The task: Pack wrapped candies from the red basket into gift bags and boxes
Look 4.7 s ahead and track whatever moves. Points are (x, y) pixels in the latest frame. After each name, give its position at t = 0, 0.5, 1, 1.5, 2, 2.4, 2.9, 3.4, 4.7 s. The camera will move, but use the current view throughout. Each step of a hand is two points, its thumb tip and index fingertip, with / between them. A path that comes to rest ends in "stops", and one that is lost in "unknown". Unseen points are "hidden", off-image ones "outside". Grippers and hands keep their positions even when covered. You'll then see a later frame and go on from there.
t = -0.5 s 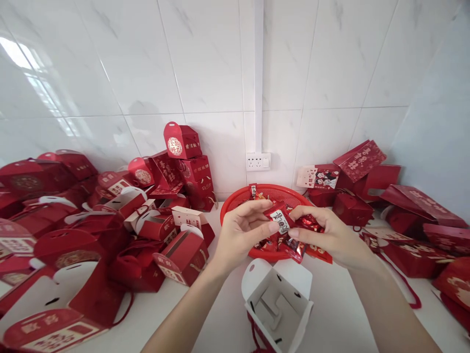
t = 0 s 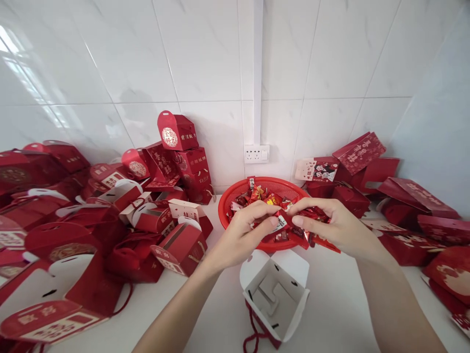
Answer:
left hand: (280, 219)/(290, 219) (280, 218)/(284, 202) (272, 206)/(273, 209) (279, 218)/(279, 207) (280, 219)/(279, 211) (287, 230)/(282, 208) (286, 232)/(286, 207) (285, 229)/(286, 208) (287, 234)/(286, 212)
right hand: (290, 217)/(287, 219) (291, 216)/(296, 224) (297, 212)/(303, 216) (295, 215)/(301, 217) (292, 217)/(295, 219) (289, 213)/(295, 218) (290, 213)/(298, 220) (291, 223)/(300, 227) (288, 225)/(295, 231)

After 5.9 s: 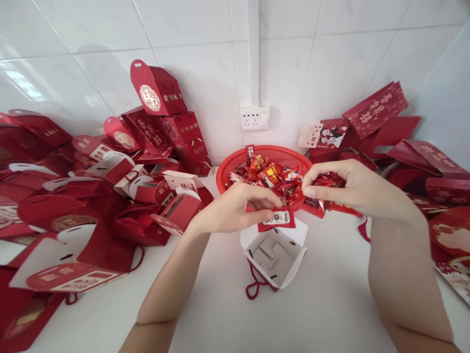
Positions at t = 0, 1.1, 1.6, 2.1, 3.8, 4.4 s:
small red gift box with cord handles: (275, 255) (275, 255) (275, 255) (275, 255) (271, 275) (271, 270)
red candy with white label: (277, 219) (271, 261) (271, 261) (271, 261) hidden hidden
handful of red wrapped candies: (323, 192) (306, 199) (305, 197) (297, 196) (268, 274) hidden
left hand: (274, 216)/(285, 214) (283, 230)/(273, 233) (289, 229)/(285, 233) (285, 227)/(284, 231) (249, 288)/(264, 245) (257, 255)/(258, 236)
right hand: (296, 192)/(305, 196) (285, 206)/(288, 199) (286, 189)/(279, 191) (287, 182)/(283, 181) (287, 289)/(282, 265) (290, 273)/(283, 238)

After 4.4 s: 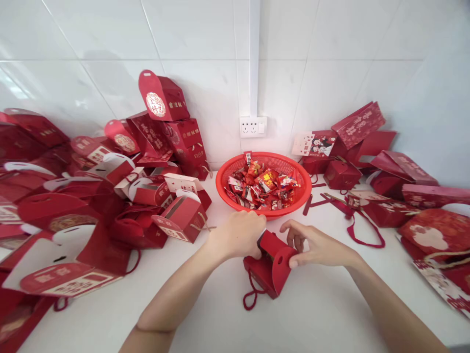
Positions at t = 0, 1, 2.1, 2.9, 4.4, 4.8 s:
small red gift box with cord handles: (270, 265) (280, 270) (283, 285) (271, 276) (9, 127) hidden
left hand: (256, 253)/(257, 236) (279, 272)/(273, 252) (242, 241)/(249, 219) (279, 221)/(263, 182) (53, 120)/(55, 122) unknown
right hand: (287, 269)/(280, 238) (324, 251)/(323, 245) (300, 240)/(301, 235) (272, 240)/(249, 213) (329, 213)/(315, 187) (383, 176)/(372, 157)

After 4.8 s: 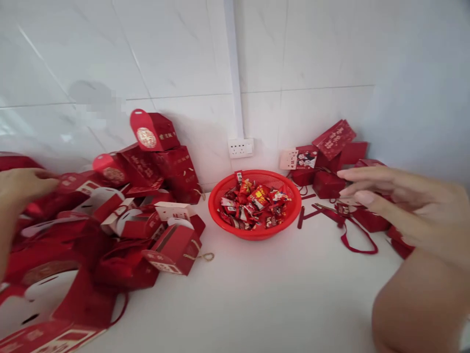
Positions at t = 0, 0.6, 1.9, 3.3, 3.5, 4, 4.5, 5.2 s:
red gift box with gold emblem: (328, 184) (328, 184) (325, 170) (291, 234) (284, 240) (287, 252) (292, 257) (284, 298)
right hand: (354, 192)/(343, 176) (467, 153)/outside (340, 160)/(338, 157) (292, 210)/(278, 200) (279, 237)/(276, 214) (293, 249)/(300, 228) (321, 235)/(327, 242) (311, 337)/(292, 248)

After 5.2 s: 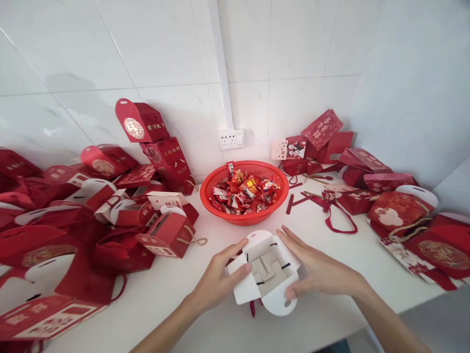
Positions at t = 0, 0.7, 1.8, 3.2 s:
red gift box with gold emblem: (268, 272) (266, 249) stops
left hand: (250, 264)/(249, 239) (226, 232)/(235, 228) (228, 227)/(232, 237) (230, 227)/(232, 236)
right hand: (287, 299)/(277, 230) (293, 249)/(290, 207) (294, 224)/(292, 221) (292, 222)/(293, 219)

